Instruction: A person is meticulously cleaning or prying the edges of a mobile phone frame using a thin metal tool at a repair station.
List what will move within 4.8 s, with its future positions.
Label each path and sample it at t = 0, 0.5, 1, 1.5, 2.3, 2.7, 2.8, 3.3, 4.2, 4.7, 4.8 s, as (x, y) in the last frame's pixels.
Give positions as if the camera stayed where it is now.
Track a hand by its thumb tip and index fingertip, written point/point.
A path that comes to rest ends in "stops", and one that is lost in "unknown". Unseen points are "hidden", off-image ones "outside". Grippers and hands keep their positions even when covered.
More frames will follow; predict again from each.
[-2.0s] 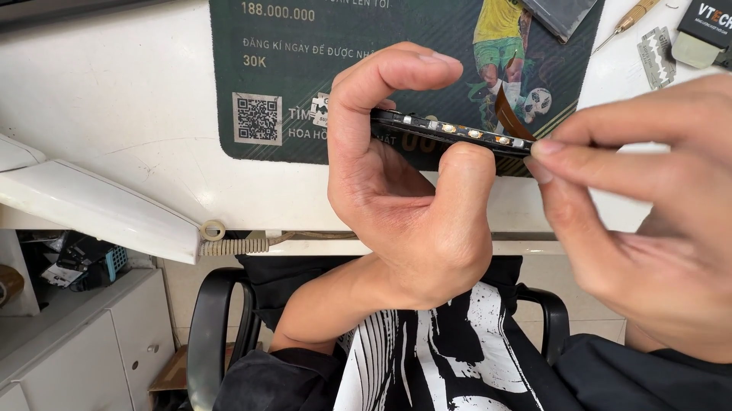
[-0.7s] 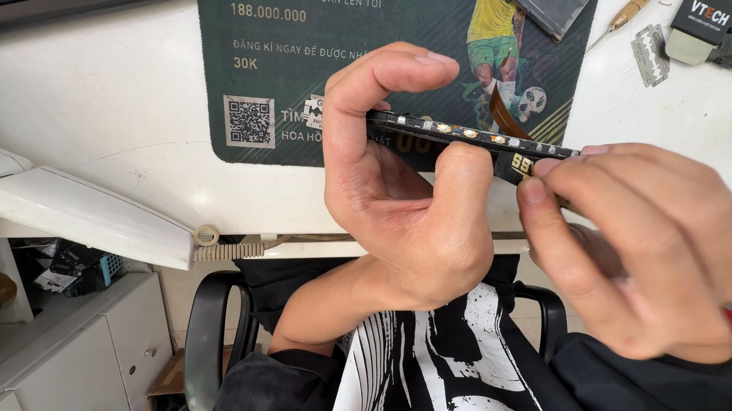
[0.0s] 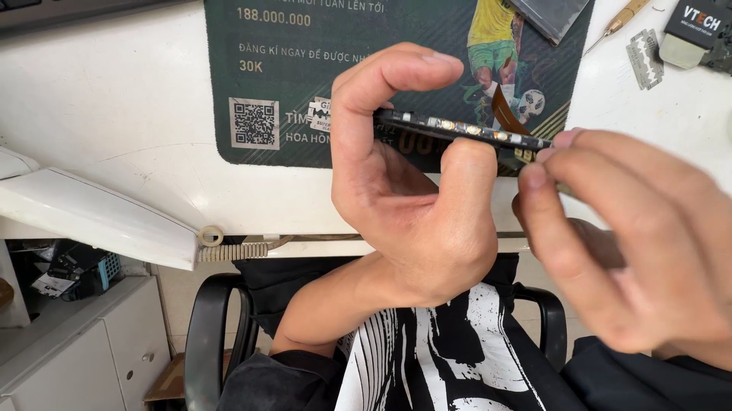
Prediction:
black mobile phone frame with screen: (517, 140) (515, 141) (519, 144) (523, 139) (524, 132) (522, 127) (522, 128) (536, 132) (522, 137) (524, 129) (522, 130)
black and gold plastic pry card: (526, 156) (523, 160) (541, 163) (559, 166) (664, 111) (706, 88) (686, 110) (651, 113) stops
double-edge razor blade: (645, 59) (645, 59) (645, 59) (645, 59) (645, 59) (645, 59) (645, 59) (674, 42) (615, 136) (580, 191) (550, 191)
left hand: (457, 139)/(436, 78) (456, 145)/(437, 80) (456, 153)/(438, 88) (460, 148)/(443, 82) (464, 143)/(444, 71) (468, 138)/(441, 62) (469, 138)/(442, 62) (459, 146)/(440, 71) (461, 147)/(440, 74) (470, 144)/(448, 64) (470, 144)/(448, 67)
right hand: (545, 180)/(536, 167) (549, 170)/(532, 167) (558, 158)/(542, 161) (571, 186)/(565, 176) (584, 151)/(564, 150) (707, 113)/(698, 112) (684, 109)/(685, 104) (657, 69)/(670, 41) unknown

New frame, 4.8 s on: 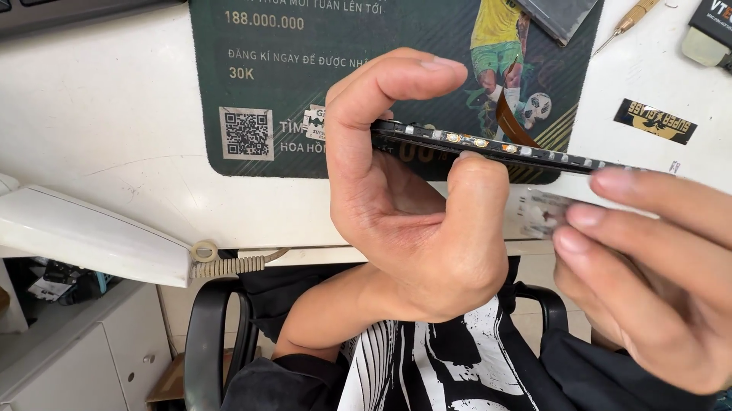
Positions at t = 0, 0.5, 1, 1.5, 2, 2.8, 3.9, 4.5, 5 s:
black mobile phone frame with screen: (522, 152) (524, 156) (523, 157) (524, 157) (527, 156) (526, 158) (529, 152) (534, 155) (536, 159)
double-edge razor blade: (551, 215) (536, 185) (533, 186) (536, 181) (537, 177) (537, 189) (536, 178) (541, 182) (544, 185)
right hand: (570, 252)/(576, 240) (559, 206)/(560, 207) (554, 204)/(546, 207) (567, 189)/(561, 184) (563, 180)/(550, 168) (562, 209)/(552, 202) (565, 198)/(554, 181) unknown

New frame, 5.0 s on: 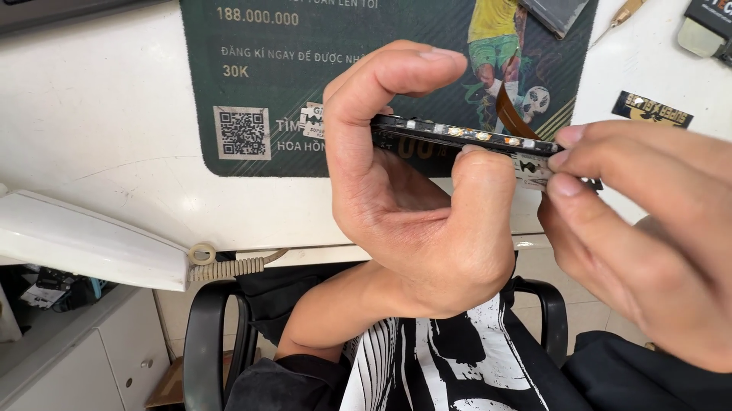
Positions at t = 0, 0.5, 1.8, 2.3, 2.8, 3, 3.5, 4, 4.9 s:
black mobile phone frame with screen: (525, 145) (532, 149) (533, 142) (543, 142) (551, 136) (547, 139) (541, 142) (536, 146) (562, 134)
double-edge razor blade: (534, 171) (523, 170) hidden hidden hidden (642, 189) (595, 184) (587, 174) (660, 195)
left hand: (469, 155)/(439, 78) (471, 164)/(443, 84) (470, 154)/(441, 76) (478, 157)/(450, 69) (490, 139)/(453, 71) (485, 159)/(447, 73) (484, 168)/(452, 84) (496, 172)/(451, 85) (509, 153)/(464, 52)
right hand: (559, 185)/(565, 177) (554, 203)/(528, 190) unknown

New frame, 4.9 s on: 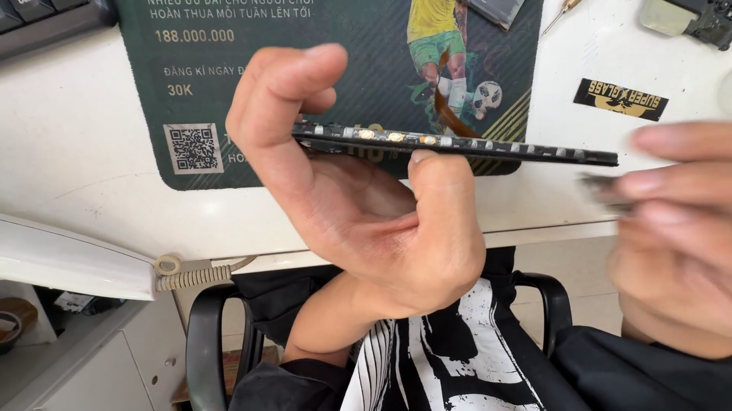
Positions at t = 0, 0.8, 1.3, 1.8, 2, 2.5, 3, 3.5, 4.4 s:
black mobile phone frame with screen: (455, 145) (441, 154) (442, 146) (443, 171) (442, 176) (434, 182) (429, 179) (438, 193) outside
black and gold plastic pry card: (620, 99) (620, 99) (618, 95) (560, 144) (558, 176) (564, 182) (549, 185) (532, 164) (465, 381)
double-edge razor blade: (606, 194) (538, 188) (614, 129) (614, 153) (610, 159) stops
left hand: (420, 163)/(333, 74) (419, 182)/(321, 95) (403, 158)/(289, 79) (402, 182)/(277, 102) (402, 184)/(276, 103) (400, 195)/(279, 109) (404, 197)/(277, 105) (415, 230)/(327, 136) outside/(368, 379)
right hand: (625, 222)/(648, 210) (573, 218)/(576, 207) (622, 106)/(654, 85) (531, 225)/(551, 204) (552, 235)/(563, 232) (572, 195)/(591, 179) (557, 209)/(575, 182) (483, 153)/(504, 150) (432, 378)/(437, 368)

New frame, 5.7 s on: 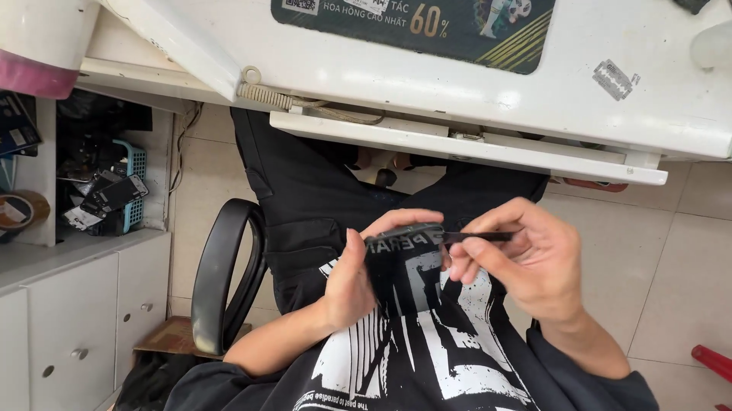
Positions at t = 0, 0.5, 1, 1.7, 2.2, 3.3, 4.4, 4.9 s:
black mobile phone frame with screen: (406, 268) (401, 279) (402, 280) (399, 283) (415, 262) (406, 272) (413, 268) (411, 263)
black and gold plastic pry card: (478, 236) (468, 242) (455, 247) (441, 246) (491, 249) hidden hidden hidden
left hand: (352, 232)/(438, 223) (355, 241)/(424, 267) (364, 236)/(430, 274) (375, 231)/(434, 281) (362, 255)/(451, 255) (348, 262)/(441, 258) (352, 250)/(443, 260) (356, 249)/(441, 249)
right hand: (460, 249)/(462, 235) (453, 248)/(454, 248) (447, 253)/(447, 249) (448, 236)/(443, 260) (473, 260)/(473, 246) (478, 296)/(464, 259) unknown

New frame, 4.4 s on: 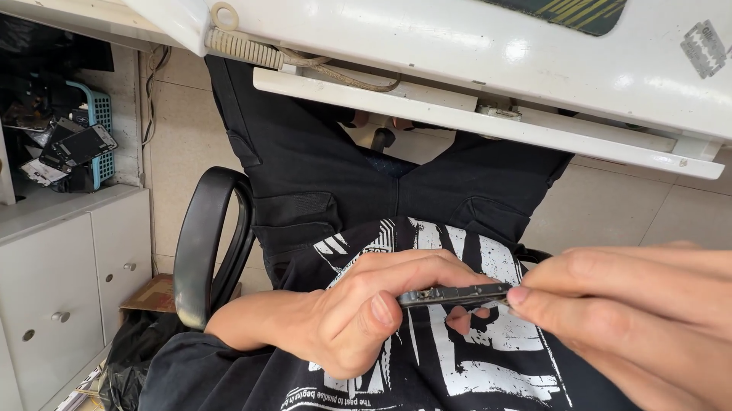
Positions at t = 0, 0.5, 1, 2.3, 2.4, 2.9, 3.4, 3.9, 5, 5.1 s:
black mobile phone frame with screen: (451, 311) (446, 301) (442, 297) (422, 284) (424, 282) (422, 284) (427, 278) (445, 274) (413, 232) (414, 218)
left hand: (377, 305)/(477, 284) (382, 298)/(476, 268) (393, 278)/(482, 276) (378, 260)/(455, 282) (381, 253)/(454, 286) (373, 252)/(463, 287) (391, 247)/(457, 285) (414, 225)/(478, 277) (399, 210)/(418, 259) (394, 218)/(431, 243)

